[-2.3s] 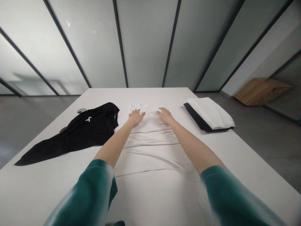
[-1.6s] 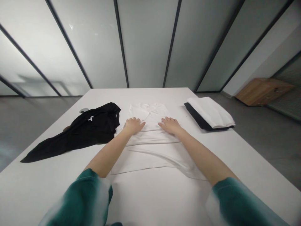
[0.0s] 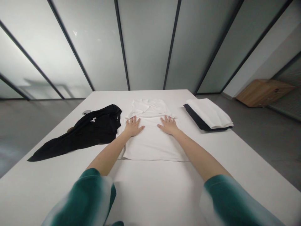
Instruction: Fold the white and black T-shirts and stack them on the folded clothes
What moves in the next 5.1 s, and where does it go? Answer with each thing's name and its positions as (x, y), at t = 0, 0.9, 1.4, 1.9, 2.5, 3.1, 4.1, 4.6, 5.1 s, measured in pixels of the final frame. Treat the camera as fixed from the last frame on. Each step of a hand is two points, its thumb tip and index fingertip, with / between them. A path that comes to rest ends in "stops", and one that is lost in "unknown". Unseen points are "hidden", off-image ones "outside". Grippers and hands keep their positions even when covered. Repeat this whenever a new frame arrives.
white T-shirt: (151, 129) (152, 134) (153, 133) (153, 134) (153, 135) (155, 133) (152, 128) stops
left hand: (144, 127)/(139, 119) (135, 135)/(133, 129) (127, 138)/(128, 134) (128, 140)/(126, 141) (127, 161)/(129, 159) (123, 157)/(127, 151) (129, 132)/(131, 128) stops
right hand: (157, 125)/(161, 119) (169, 132)/(169, 127) (179, 136)/(177, 133) (180, 136)/(180, 136) (189, 162)/(182, 157) (200, 153)/(192, 149) (177, 134)/(174, 127) (178, 133)/(176, 126) (180, 131)/(177, 125)

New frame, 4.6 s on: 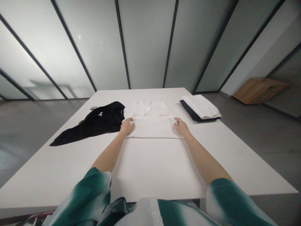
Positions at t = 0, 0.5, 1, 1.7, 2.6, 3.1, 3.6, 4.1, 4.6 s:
left hand: (132, 124)/(133, 121) (132, 124)/(132, 121) (131, 124)/(131, 121) (133, 126)/(133, 124) (125, 103)/(126, 104) (137, 122)/(134, 115) (130, 131)/(129, 125) (127, 132)/(128, 132) (135, 129)/(134, 124)
right hand: (175, 124)/(173, 119) (176, 123)/(173, 118) (176, 124)/(172, 120) (174, 125)/(175, 119) (192, 99)/(187, 99) (169, 116)/(171, 111) (178, 128)/(178, 124) (183, 129)/(179, 128) (178, 125)/(176, 123)

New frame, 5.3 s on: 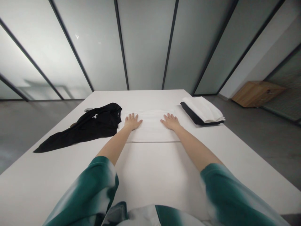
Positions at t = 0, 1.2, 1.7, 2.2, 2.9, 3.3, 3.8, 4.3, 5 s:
white T-shirt: (152, 126) (151, 126) (154, 127) (156, 126) (159, 128) (159, 128) (155, 119) (156, 117) (154, 122)
left hand: (141, 121)/(137, 116) (142, 140)/(139, 130) (147, 127)/(145, 120) (151, 132)/(145, 128) (141, 120)/(141, 118) (140, 120)/(142, 116) (141, 103)/(142, 102) (137, 119)/(138, 116) (138, 118)/(133, 113)
right hand: (161, 121)/(164, 116) (173, 129)/(171, 123) (161, 126)/(162, 122) (163, 122)/(163, 116) (173, 120)/(174, 117) (177, 119)/(175, 117) (177, 108)/(175, 105) (178, 121)/(176, 118) (170, 118)/(171, 116)

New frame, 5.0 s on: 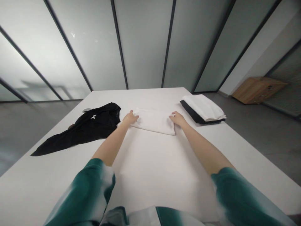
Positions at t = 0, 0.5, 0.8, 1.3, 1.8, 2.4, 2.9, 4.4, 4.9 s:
left hand: (138, 117)/(132, 112) (134, 118)/(134, 114) (146, 117)/(146, 111) (148, 124)/(145, 118) (150, 126)/(147, 123) (146, 126)/(144, 120) (152, 135)/(151, 128) (146, 127)/(149, 121) (143, 119)/(146, 120)
right hand: (170, 117)/(171, 115) (174, 115)/(173, 113) (162, 119)/(163, 113) (160, 125)/(160, 119) (165, 121)/(166, 122) (163, 125)/(160, 124) (162, 125)/(161, 125) (170, 124)/(165, 119) (167, 120)/(163, 118)

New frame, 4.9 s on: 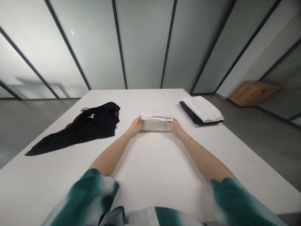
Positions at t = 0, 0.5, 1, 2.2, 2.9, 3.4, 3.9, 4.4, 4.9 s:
white T-shirt: (156, 120) (155, 123) (155, 119) (153, 122) (155, 124) (158, 128) stops
left hand: (143, 119)/(145, 120) (142, 120)/(141, 120) (143, 120)/(144, 116) (142, 121)/(138, 119) (142, 122)/(141, 116) (146, 124)/(146, 120) stops
right hand: (166, 121)/(163, 118) (166, 121)/(168, 120) (165, 119)/(163, 117) (158, 125)/(157, 124) (162, 122)/(166, 121) (165, 125)/(164, 120) (164, 121)/(163, 117) (166, 113)/(172, 111) (152, 125)/(152, 120)

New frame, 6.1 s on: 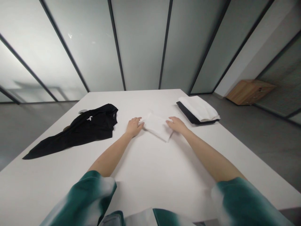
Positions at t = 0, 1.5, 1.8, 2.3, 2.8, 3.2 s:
white T-shirt: (157, 126) (172, 122) (191, 100) (200, 108) stops
left hand: (143, 123)/(142, 119) (137, 118)/(139, 122) (138, 119)/(139, 122) stops
right hand: (166, 121)/(168, 119) (176, 115)/(173, 114) (203, 92)/(200, 89) (201, 108)/(200, 106) (196, 103)/(198, 103) (185, 103)/(189, 99)

